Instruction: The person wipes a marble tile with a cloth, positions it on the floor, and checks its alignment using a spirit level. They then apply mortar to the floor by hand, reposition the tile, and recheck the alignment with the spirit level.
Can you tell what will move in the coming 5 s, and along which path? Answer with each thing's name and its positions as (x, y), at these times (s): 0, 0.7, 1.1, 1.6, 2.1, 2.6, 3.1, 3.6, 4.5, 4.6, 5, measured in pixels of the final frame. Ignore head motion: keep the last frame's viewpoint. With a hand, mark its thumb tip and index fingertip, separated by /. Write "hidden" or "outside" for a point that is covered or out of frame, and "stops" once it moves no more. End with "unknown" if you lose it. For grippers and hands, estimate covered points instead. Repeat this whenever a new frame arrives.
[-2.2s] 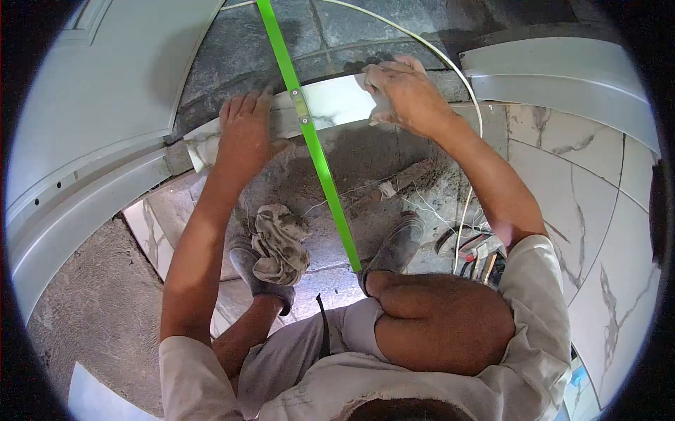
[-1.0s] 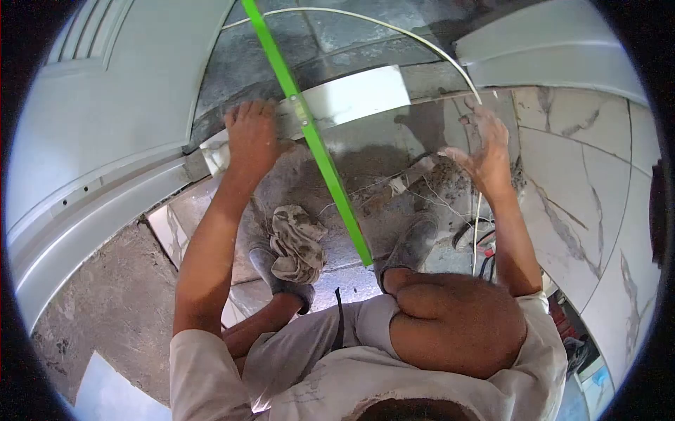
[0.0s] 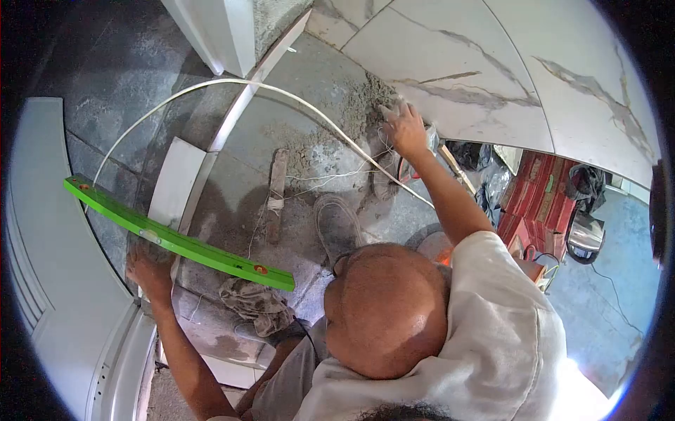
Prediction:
small dark tile shard: hidden hidden (395, 102) (390, 101) (311, 127) (266, 125) (271, 117) (232, 139) (159, 169) stops
right hand: (385, 119)/(387, 111) (388, 108)/(397, 106) (397, 107)/(403, 100) (386, 103)/(387, 99) (314, 132)/(308, 123) (270, 133)/(271, 124) (267, 129)/(270, 114) (234, 149)/(231, 139) (158, 167)/(159, 165) stops

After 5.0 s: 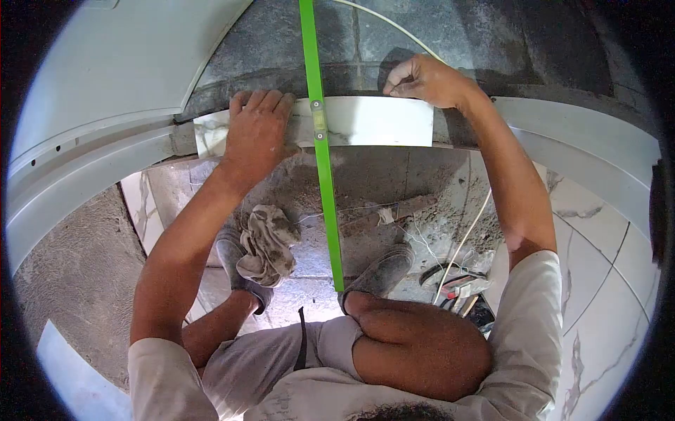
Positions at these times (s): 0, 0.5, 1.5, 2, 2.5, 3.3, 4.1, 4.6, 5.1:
white marble tile strip: (310, 121) (309, 121) (309, 122) (306, 124) (355, 128) stops
left hand: (293, 150)/(288, 98) (288, 145)/(289, 97) (291, 151)/(290, 98) (290, 150)/(287, 100) (276, 184)/(271, 150) (278, 183)/(275, 151) (284, 178)/(283, 149) (287, 177)/(287, 148) (284, 178)/(293, 148)
right hand: (393, 95)/(391, 94) (391, 100)/(392, 95) (392, 109)/(396, 98) (435, 122)/(437, 97) (464, 197)/(471, 178) (435, 197)/(440, 178) (420, 92)/(424, 83) (472, 123)/(475, 123) (458, 210)/(467, 201)

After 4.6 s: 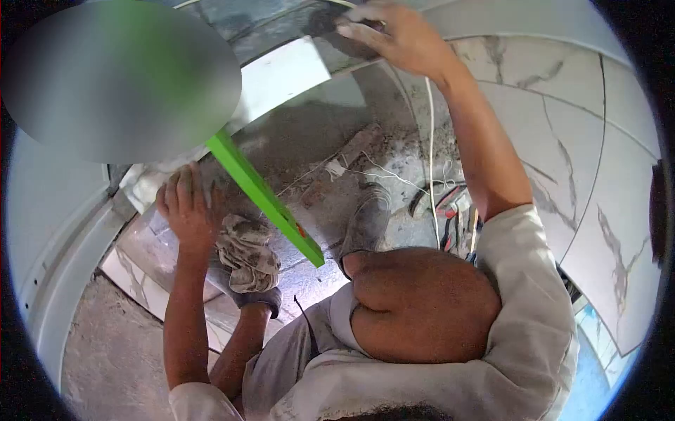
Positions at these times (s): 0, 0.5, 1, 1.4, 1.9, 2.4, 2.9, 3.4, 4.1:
left hand: (213, 187)/(195, 163) (210, 190)/(197, 160) (239, 195)/(234, 166) (365, 206)/(379, 183) (392, 204)/(395, 184) (380, 185)/(380, 166) (372, 184)/(372, 164) stops
right hand: (344, 30)/(356, 29) (406, 127)/(412, 114) (407, 129)/(412, 119) (435, 178)/(436, 167) (402, 166)/(404, 156) (459, 158)/(464, 147) (454, 163)/(459, 155) (456, 167)/(461, 159) (412, 210)/(411, 200)

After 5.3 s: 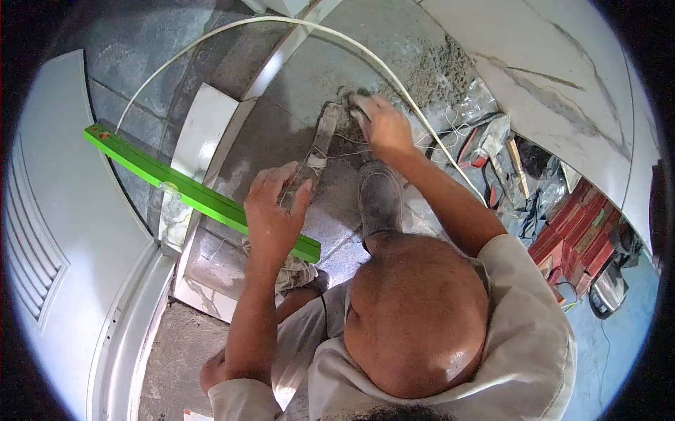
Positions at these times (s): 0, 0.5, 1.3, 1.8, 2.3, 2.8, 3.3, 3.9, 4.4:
left hand: (306, 184)/(294, 166) (308, 162)/(294, 144) (330, 155)/(320, 164) (326, 170)/(327, 180) (308, 160)/(319, 171) (339, 181)/(345, 179) (373, 174)/(367, 178) (335, 157)/(326, 158) (348, 180)/(337, 176)
right hand: (356, 117)/(355, 103) (335, 123)/(336, 114) (336, 167)/(334, 151) (332, 181)/(341, 178) (326, 175)/(337, 173) (344, 190)/(341, 181) (371, 165)/(377, 157) (363, 155)/(364, 155) (434, 161)/(436, 146)

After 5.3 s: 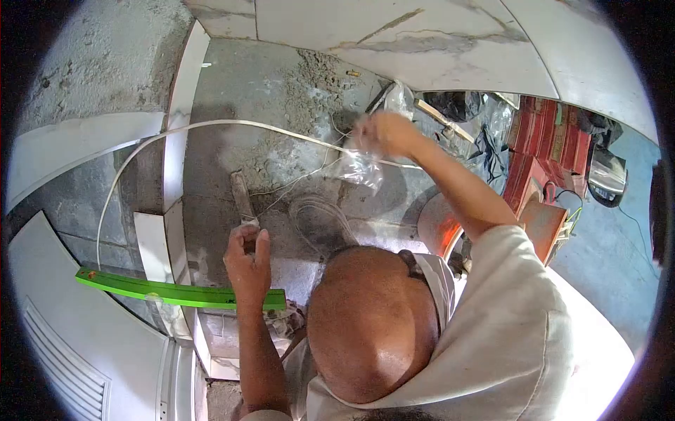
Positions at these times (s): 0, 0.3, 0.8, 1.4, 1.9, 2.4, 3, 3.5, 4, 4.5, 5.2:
white marble tile strip: (159, 274) (159, 274) (159, 274) (159, 274) (159, 274) (159, 274) (159, 274) (159, 274) (165, 269) (172, 265) (174, 265)
clear plastic bag: (361, 166) (269, 131) (269, 131) (269, 131) (269, 131) (269, 131) (269, 131) (269, 131) hidden hidden hidden
thin tile shim: hidden hidden hidden (364, 108) (310, 186) (297, 185) (300, 157) (267, 169) (132, 216) (127, 226) (131, 238)
left hand: (263, 233)/(254, 231) (258, 235)/(250, 233) (255, 233)/(248, 234) (250, 236)/(242, 234) (304, 197)/(302, 196) (293, 205)/(287, 203) (268, 197)/(260, 193) (198, 257)/(173, 247) (180, 324)/(156, 319) (182, 308)/(152, 304) (183, 308)/(152, 302)
right hand: (360, 146)/(365, 135) (334, 98)/(341, 89) (349, 93)/(355, 84) (359, 112)/(361, 111) (312, 183)/(310, 180) (301, 174)/(303, 189) (295, 159)/(310, 170) (268, 174)/(262, 169) (137, 217)/(135, 212) (129, 228)/(128, 225) (134, 240)/(134, 237)

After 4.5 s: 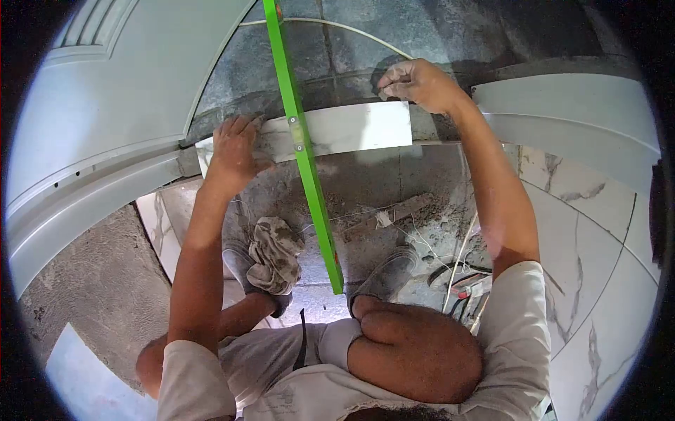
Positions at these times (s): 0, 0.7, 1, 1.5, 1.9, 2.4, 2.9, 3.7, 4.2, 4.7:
thin tile shim: (386, 87) (371, 92) (373, 94) (372, 93) (370, 95) (372, 97) (371, 97) (370, 99) (371, 99) hidden
left hand: (268, 166)/(261, 119) (269, 166)/(261, 117) (267, 163)/(258, 118) (266, 166)/(259, 120) (268, 163)/(261, 117) (266, 165)/(261, 118) (266, 165)/(260, 118) (266, 161)/(258, 117) (263, 160)/(260, 117) (266, 174)/(253, 132)
right hand: (387, 92)/(383, 86) (372, 99)/(370, 95) (373, 100)/(372, 96) (371, 100)/(373, 95) (372, 100)/(373, 93) (373, 113)/(376, 100) (373, 111)/(376, 97) (373, 113)/(375, 99) (373, 113)/(375, 98) (400, 92)/(405, 76)

